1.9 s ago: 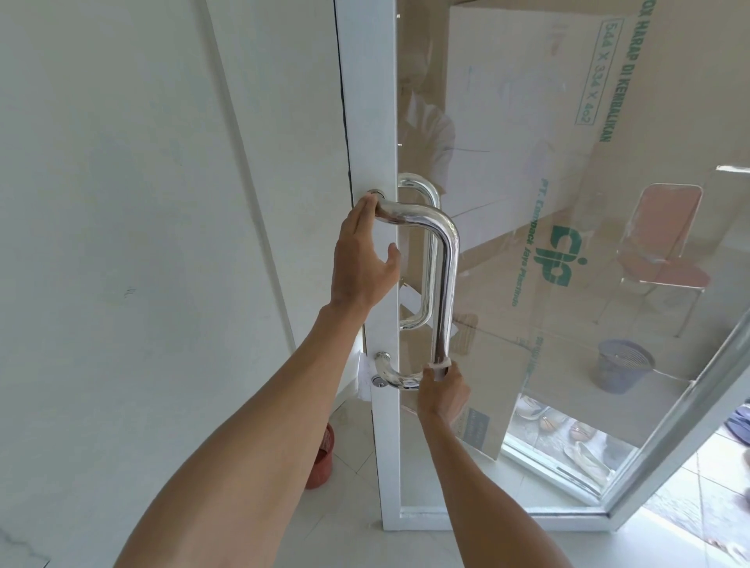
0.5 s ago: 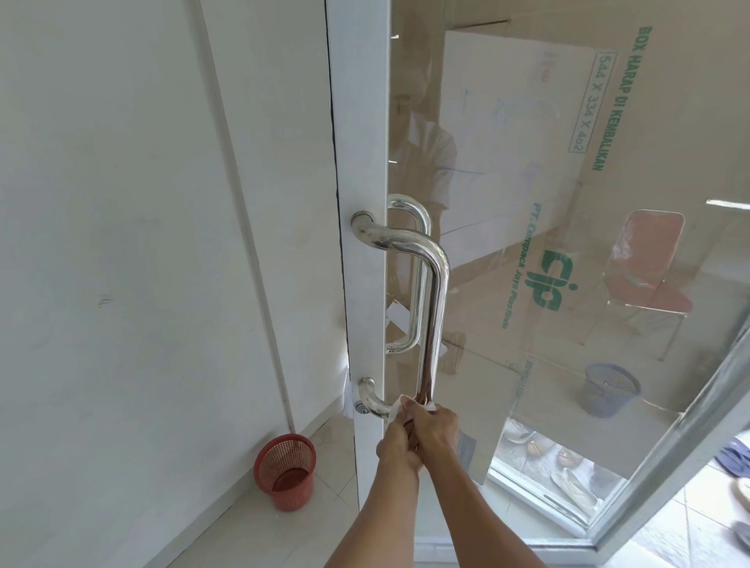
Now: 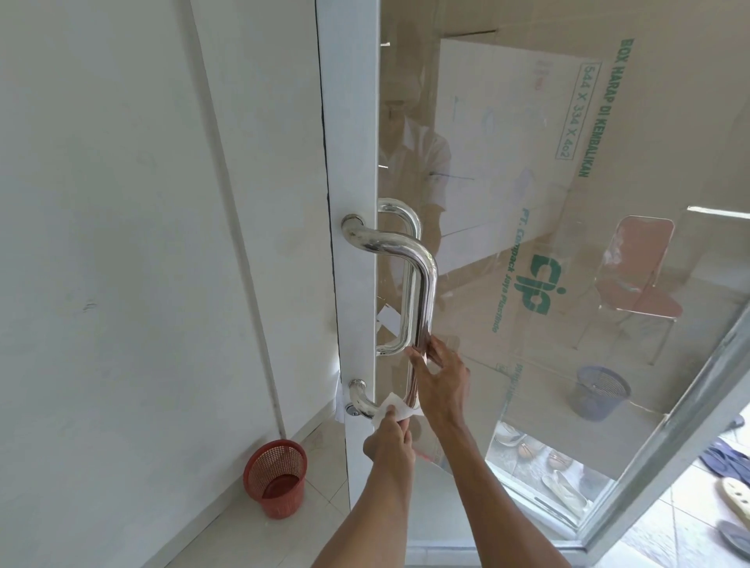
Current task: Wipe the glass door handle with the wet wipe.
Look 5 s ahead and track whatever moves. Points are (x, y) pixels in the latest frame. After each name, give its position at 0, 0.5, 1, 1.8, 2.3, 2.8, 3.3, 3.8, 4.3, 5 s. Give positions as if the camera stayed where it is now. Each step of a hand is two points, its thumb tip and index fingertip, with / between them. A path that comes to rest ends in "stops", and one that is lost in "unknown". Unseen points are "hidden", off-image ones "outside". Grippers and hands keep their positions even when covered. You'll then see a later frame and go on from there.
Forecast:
white wet wipe: (395, 409) (354, 392) (373, 415) (363, 412) (360, 412) (357, 412) (354, 412) (354, 428) stops
left hand: (404, 411)/(399, 422) (368, 394)/(360, 409) (387, 403)/(366, 423) (360, 398)/(365, 405) (368, 398)/(348, 399) (374, 398)/(355, 406) (362, 417)/(359, 420) (352, 431)/(354, 419) (367, 420)/(353, 419) (326, 413)/(367, 406)
right hand: (409, 347)/(416, 338) (412, 352)/(421, 343) (411, 353)/(418, 347) (412, 356)/(419, 349) (412, 360)/(421, 350) (413, 361)/(422, 349) (415, 367)/(423, 354) (418, 373)/(426, 360) stops

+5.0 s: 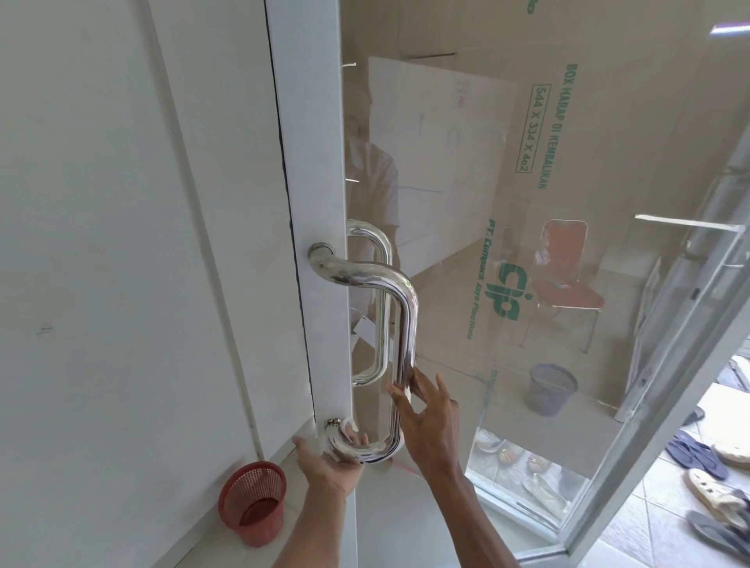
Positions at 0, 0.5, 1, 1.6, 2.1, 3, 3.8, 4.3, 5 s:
white wet wipe: (332, 443) (331, 423) (391, 441) (396, 439) (393, 434) (396, 332) (332, 234) (408, 264) (401, 294)
left hand: (301, 431)/(343, 420) (347, 434)/(345, 429) (412, 485)/(389, 438) (393, 476)/(391, 431) (399, 479)/(381, 423) (438, 342)/(429, 323) (385, 241)/(350, 244) (430, 277)/(398, 244) (326, 242)/(337, 240)
right hand: (390, 386)/(398, 372) (392, 385)/(400, 372) (388, 381)/(396, 374) (392, 382)/(402, 371) (390, 371)/(397, 367) (416, 377)/(400, 372) (402, 356)/(399, 349) (424, 294)/(434, 270) (397, 298)/(410, 285)

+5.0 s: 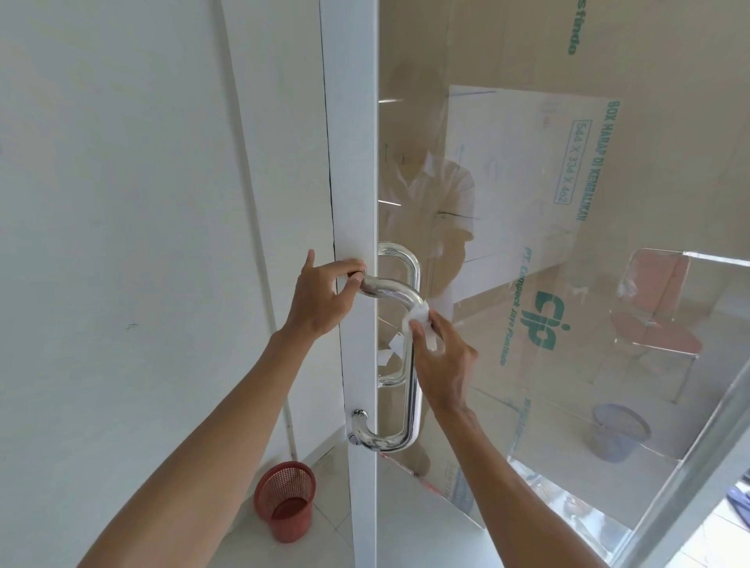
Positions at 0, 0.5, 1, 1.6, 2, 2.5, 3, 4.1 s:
white wet wipe: (420, 322) (418, 343) (416, 331) (411, 410) (408, 428) (377, 442) (355, 431) (365, 446)
right hand: (416, 325)/(429, 314) (408, 341)/(420, 338) (405, 328)/(418, 329) (400, 405)/(408, 401) (400, 420)/(407, 430) (378, 434)/(371, 446) (361, 444)/(359, 439) (374, 483)/(364, 467)

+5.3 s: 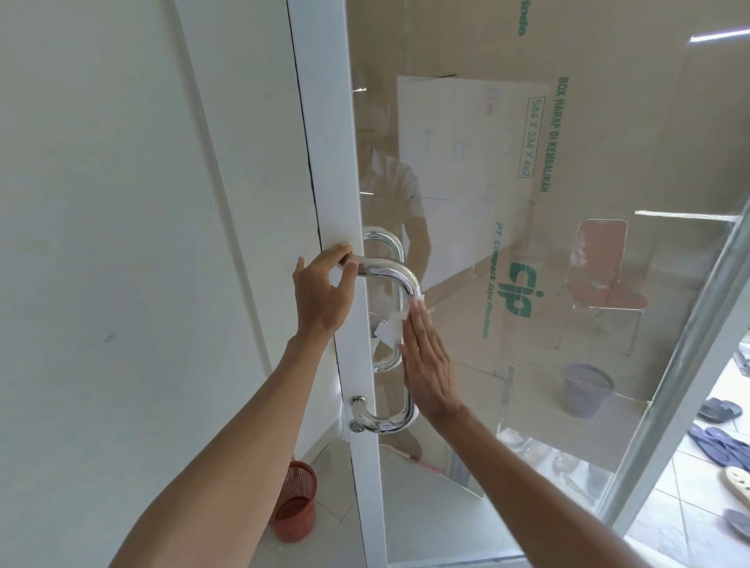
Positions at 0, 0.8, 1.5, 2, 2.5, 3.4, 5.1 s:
white wet wipe: (416, 305) (422, 378) (417, 382) (413, 382) (393, 264) (355, 263) (341, 403)
left hand: (350, 258)/(358, 256) (311, 265)/(322, 265) (315, 264)/(330, 267) (313, 262)/(330, 269) (298, 255)/(326, 267) (298, 258)/(327, 269) (316, 258)/(337, 277)
right hand: (409, 343)/(412, 309) (424, 388)/(422, 376) (399, 383)/(411, 379) (399, 380)/(408, 387) (377, 274)/(393, 261) (356, 278)/(371, 266) (336, 398)/(330, 404)

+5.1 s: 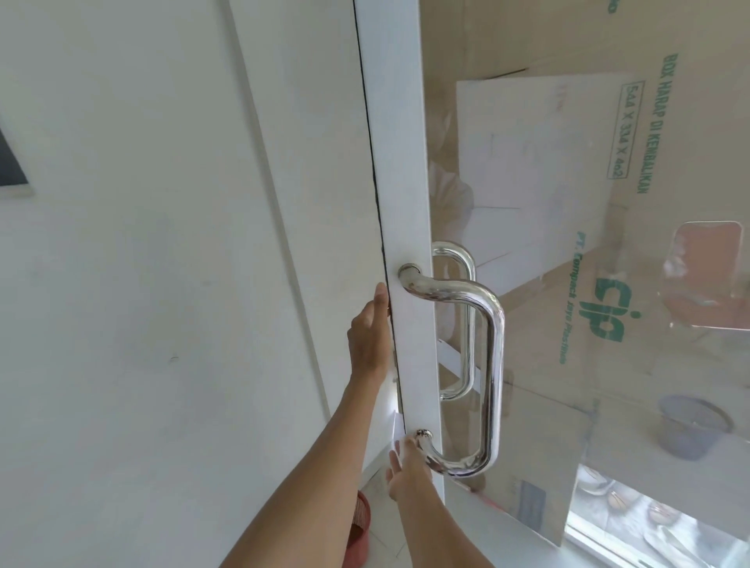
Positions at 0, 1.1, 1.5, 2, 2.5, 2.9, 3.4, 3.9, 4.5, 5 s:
white wet wipe: (407, 445) outside hidden hidden hidden hidden hidden hidden hidden hidden
left hand: (383, 284)/(404, 305) (684, 423)/(603, 361) outside unknown
right hand: (400, 439)/(393, 445) outside unknown

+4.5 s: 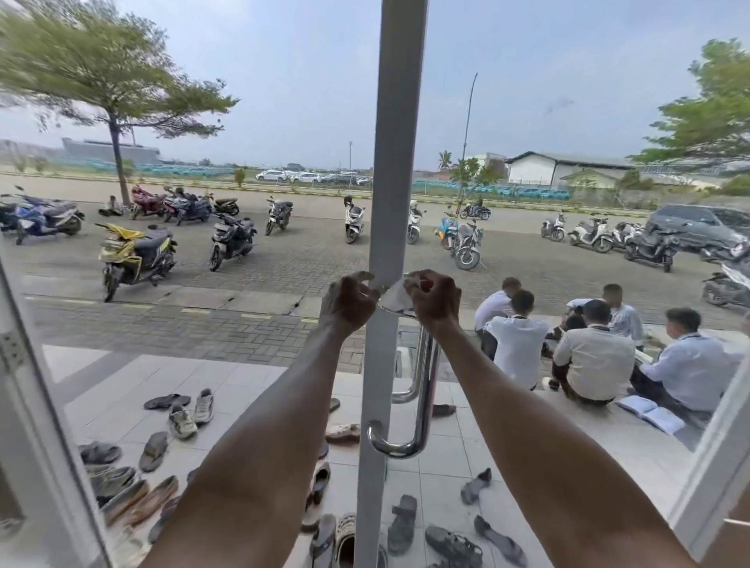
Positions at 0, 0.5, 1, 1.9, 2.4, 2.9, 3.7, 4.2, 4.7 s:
white wet wipe: (396, 295) (389, 291) (385, 285) (393, 314) (388, 312) (372, 315) (383, 311) (390, 309) (397, 303)
left hand: (382, 287)/(374, 277) (375, 281)/(379, 276) (369, 280)/(374, 271) (379, 292)/(391, 288) (370, 295)/(380, 278) (347, 300)/(362, 276) (362, 304)/(371, 278) (360, 296)/(371, 279) (368, 295)/(372, 282)
right hand: (407, 279)/(410, 282) (396, 268)/(406, 266) (396, 278)/(394, 269) (388, 290)/(392, 288) (375, 294)/(390, 299) (387, 300)/(384, 300) (383, 316)/(384, 313) (398, 323)/(397, 317) (400, 322)/(399, 314)

